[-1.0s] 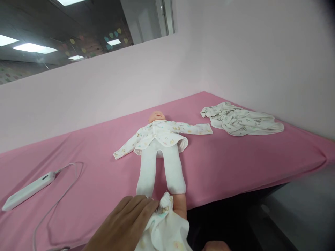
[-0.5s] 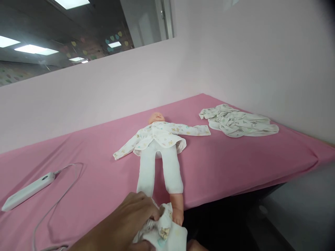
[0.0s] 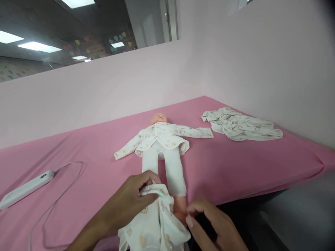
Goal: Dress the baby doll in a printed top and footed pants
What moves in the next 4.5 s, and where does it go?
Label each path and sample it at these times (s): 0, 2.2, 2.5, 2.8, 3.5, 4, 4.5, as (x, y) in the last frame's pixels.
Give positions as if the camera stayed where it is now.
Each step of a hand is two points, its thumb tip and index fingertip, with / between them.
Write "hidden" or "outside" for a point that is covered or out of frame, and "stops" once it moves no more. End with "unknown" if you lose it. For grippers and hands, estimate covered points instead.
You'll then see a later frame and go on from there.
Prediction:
white printed baby pants: (154, 223) (168, 213) (167, 212) (164, 190) (156, 206) (154, 206) (151, 190)
left hand: (154, 192)/(158, 191) (149, 232)/(148, 198) (141, 218)/(144, 191) (138, 205)/(141, 188) (152, 227)/(146, 186) (151, 222)/(147, 191) (133, 203)/(139, 195)

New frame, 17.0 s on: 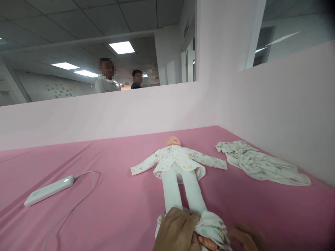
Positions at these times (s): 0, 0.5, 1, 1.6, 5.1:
white printed baby pants: (209, 229) (208, 226) (190, 229) (182, 221) (187, 207)
left hand: (186, 235)/(198, 224) (192, 247)/(203, 216) (167, 228)/(170, 224) (165, 207)/(162, 210) (163, 150)/(168, 150)

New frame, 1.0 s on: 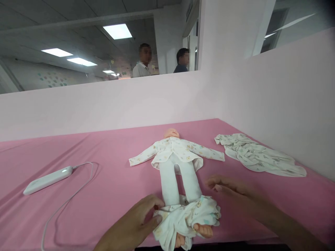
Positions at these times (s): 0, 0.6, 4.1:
white printed baby pants: (186, 218) (177, 211) (183, 197)
left hand: (163, 218)/(166, 213) (161, 198)/(158, 201) (161, 142)/(166, 143)
right hand: (214, 190)/(207, 191) (186, 200)/(185, 200) (166, 170)/(166, 174)

